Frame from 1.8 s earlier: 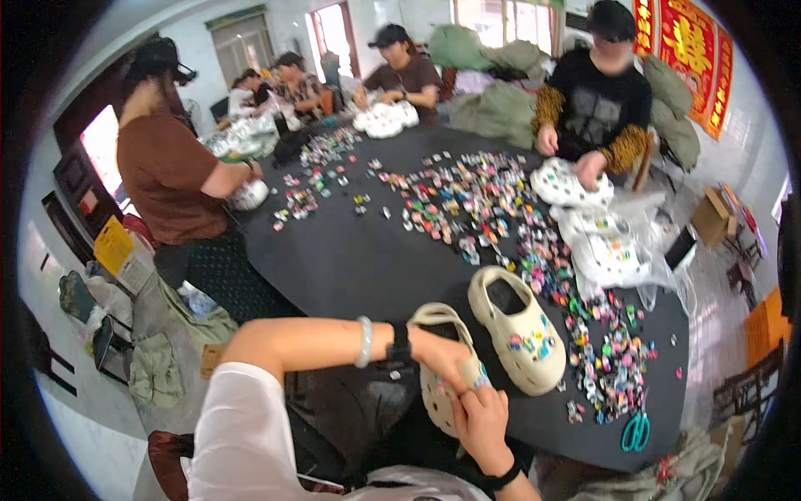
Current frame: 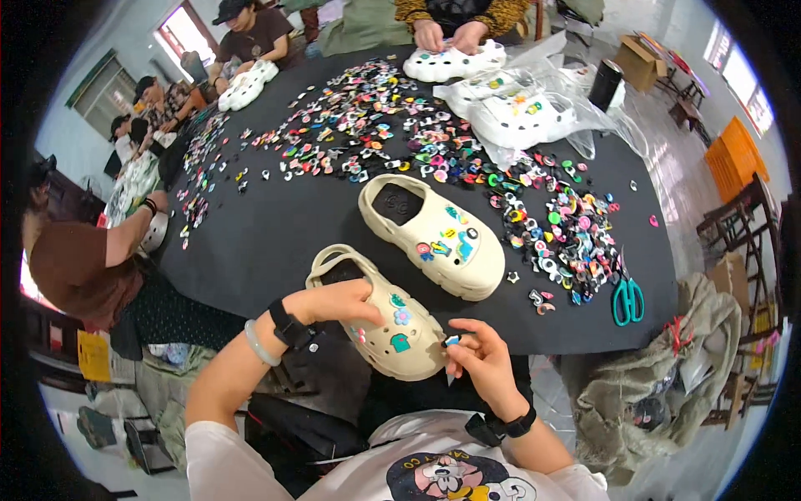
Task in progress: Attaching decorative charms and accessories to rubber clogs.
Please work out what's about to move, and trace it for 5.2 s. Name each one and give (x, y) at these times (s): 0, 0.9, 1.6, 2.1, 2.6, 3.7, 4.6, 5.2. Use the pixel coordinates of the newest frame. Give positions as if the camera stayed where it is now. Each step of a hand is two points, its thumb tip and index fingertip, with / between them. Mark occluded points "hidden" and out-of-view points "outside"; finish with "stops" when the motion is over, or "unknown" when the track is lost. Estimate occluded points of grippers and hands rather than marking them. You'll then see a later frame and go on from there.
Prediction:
left hand: (382, 324)/(391, 316) (375, 325)/(386, 318) (377, 309)/(387, 310) (381, 306)/(391, 310) (381, 305)/(389, 313) (388, 319)/(381, 324) (392, 330)/(389, 327) (391, 312)/(397, 308)
right hand: (449, 351)/(450, 333) (546, 281)/(565, 252) (409, 359)/(427, 335) (392, 353)/(421, 332) (395, 339)/(414, 338) (398, 335)/(421, 312) (392, 343)/(420, 330) (402, 311)/(422, 313)

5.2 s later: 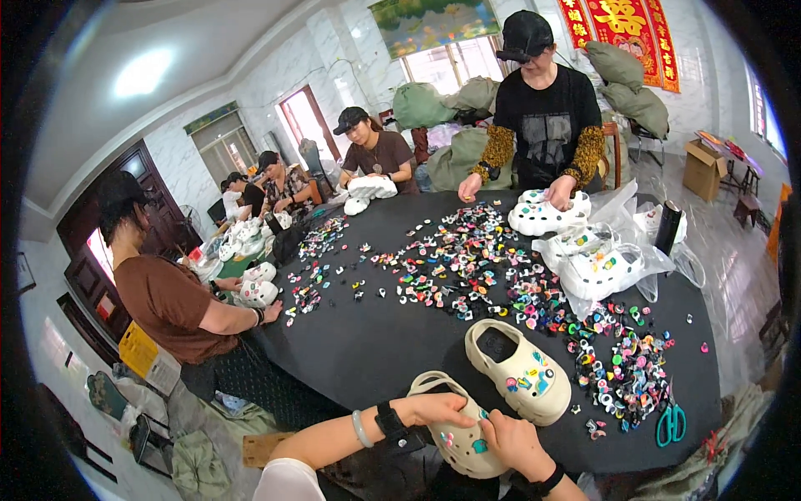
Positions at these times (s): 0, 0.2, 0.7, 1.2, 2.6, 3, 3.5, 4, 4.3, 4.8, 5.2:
left hand: (473, 424)/(476, 423) (474, 426)/(476, 426) (476, 423)/(471, 422) (478, 417)/(471, 425) (465, 440)/(466, 425) (467, 434)/(462, 420) (457, 450)/(466, 436) (460, 447)/(466, 437) (459, 444)/(462, 432) (463, 442)/(472, 429) (460, 448)/(468, 435)
right hand: (481, 424)/(496, 428) (483, 425)/(494, 426) (488, 431)/(495, 425) (471, 442)/(483, 431) (478, 454)/(497, 428) (473, 460)/(497, 430) (470, 467)/(491, 438) (468, 468)/(490, 439) (469, 466)/(486, 440) (477, 460)/(481, 444) (467, 456)/(474, 445)

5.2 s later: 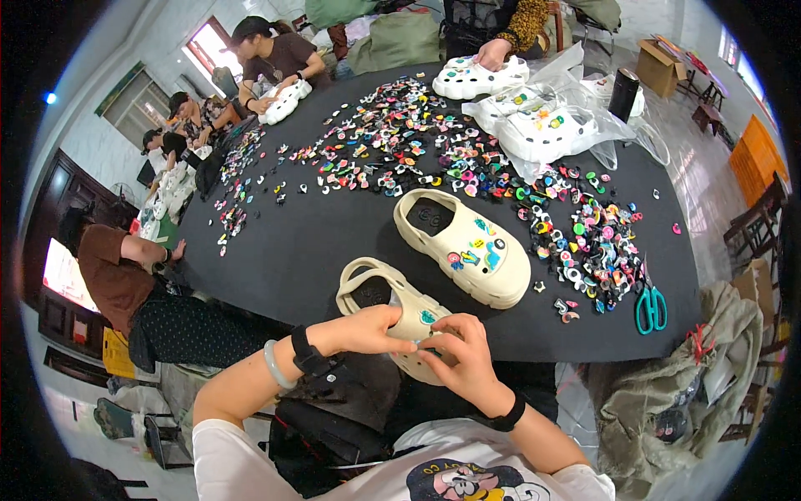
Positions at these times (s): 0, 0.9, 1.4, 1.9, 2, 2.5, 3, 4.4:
left hand: (415, 350)/(422, 331) (411, 345)/(420, 328) (413, 345)/(423, 328) (416, 342)/(422, 328) (415, 343)/(423, 329) (412, 352)/(417, 333) (424, 347)/(418, 326) (423, 333)/(418, 325)
right hand: (425, 358)/(429, 345) (426, 352)/(435, 348) (427, 347)/(436, 342) (432, 348)/(439, 333) stops

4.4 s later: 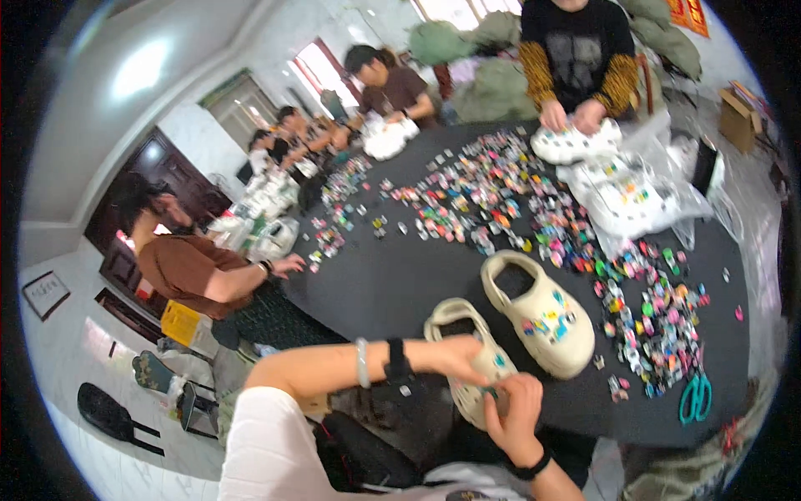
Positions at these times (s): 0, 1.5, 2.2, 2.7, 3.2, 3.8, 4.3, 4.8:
beige clog with flower and teal shirt charms: (473, 364) (449, 357) (450, 357) (451, 357) (447, 353) (425, 332) (423, 318) (423, 318)
beige clog with blue dinosaur charm: (539, 314) (539, 314) (539, 314) (539, 314) (539, 314) (531, 320) (509, 373) (515, 378)
left hand: (486, 385)/(483, 376) (448, 356)/(442, 357) (471, 354)/(445, 353) (475, 354)/(453, 356) (458, 348)/(441, 347) (435, 307)/(425, 299) (504, 365)/(502, 358) (520, 394)/(519, 393)
right hand: (490, 398)/(502, 385) (457, 407)/(467, 376) (458, 368)/(471, 367) (465, 365)/(472, 364) (501, 377)/(509, 375) (545, 373)/(580, 327) (503, 441)/(549, 397) (503, 449)/(546, 408)

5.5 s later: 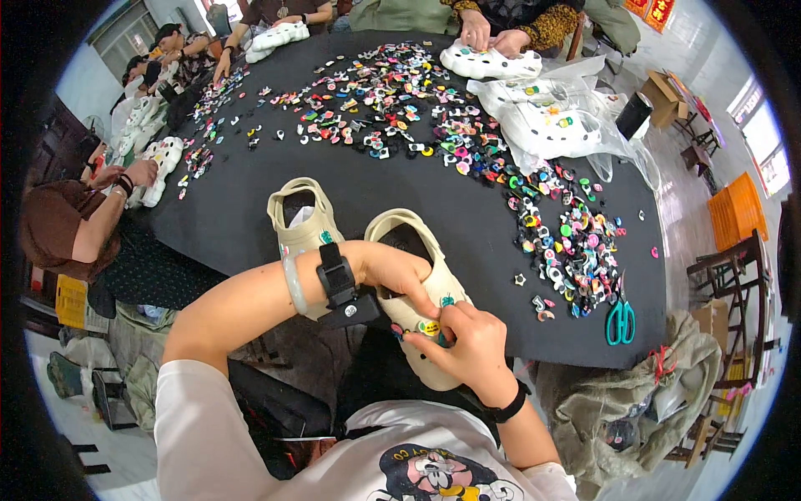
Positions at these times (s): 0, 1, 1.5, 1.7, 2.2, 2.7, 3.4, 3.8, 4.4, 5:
yellow oval charm: (429, 328) (526, 271) hidden hidden hidden hidden hidden hidden hidden hidden
small yellow and green charm: (464, 225) (464, 225) (453, 323) (450, 324) (481, 302) hidden hidden hidden hidden hidden
teal leaf charm: (448, 302) (448, 302) (448, 302) (448, 302) (448, 302) (438, 314) (478, 310) (506, 319) (510, 330) hidden
left hand: (434, 321)/(434, 324) (437, 311)/(441, 308) (430, 330)/(453, 320) (426, 335)/(453, 325) (436, 331)/(454, 323) (430, 329)/(445, 314) (430, 334)/(438, 322) (436, 312)/(422, 302) (438, 312)/(436, 301) (435, 344)/(451, 335)
right hand: (412, 340)/(450, 338) (527, 280)/(524, 277) (440, 334)/(471, 328) (442, 336)/(465, 334) (494, 299)/(483, 319) (452, 315)/(461, 296) (482, 300)/(471, 313) (507, 314)/(489, 308) (498, 328)/(500, 320) (439, 380)/(469, 355)

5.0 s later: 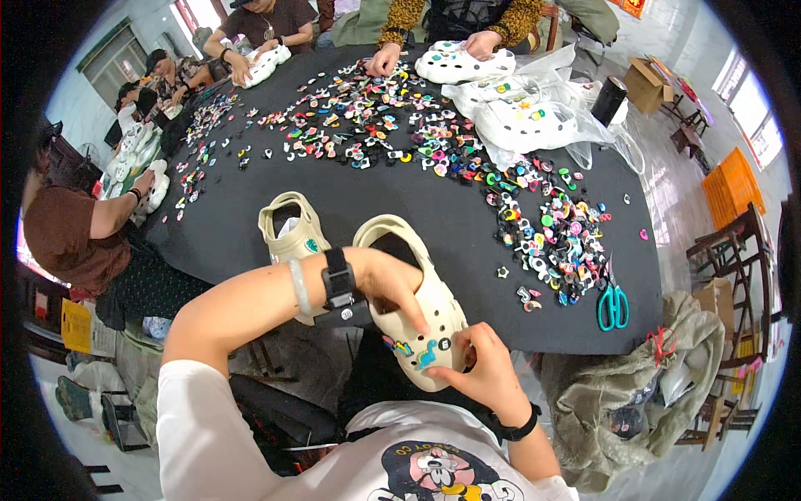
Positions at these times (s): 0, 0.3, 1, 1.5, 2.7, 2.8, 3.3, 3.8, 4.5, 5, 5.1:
teal leaf charm: hidden hidden hidden hidden hidden hidden (480, 325) (447, 315) (429, 312) stops
round black and white charm: (444, 343) (444, 343) (463, 331) (528, 272) hidden hidden hidden hidden hidden hidden hidden
left hand: (423, 337)/(441, 329) (421, 355)/(450, 338) (425, 354)/(455, 334) (436, 317)/(443, 317) (442, 319)/(453, 325) (442, 322)/(450, 327) (439, 319)/(440, 311) (414, 319)/(431, 302) stops
right hand: (431, 374)/(460, 347) (430, 379)/(461, 360) (462, 345)/(465, 347) (526, 293)/(532, 267) (441, 355)/(453, 353) (442, 357)/(455, 355) (486, 326)/(481, 314) (455, 315)/(454, 305) (426, 317)/(438, 269) (419, 313)/(433, 268) (420, 315)/(435, 274)

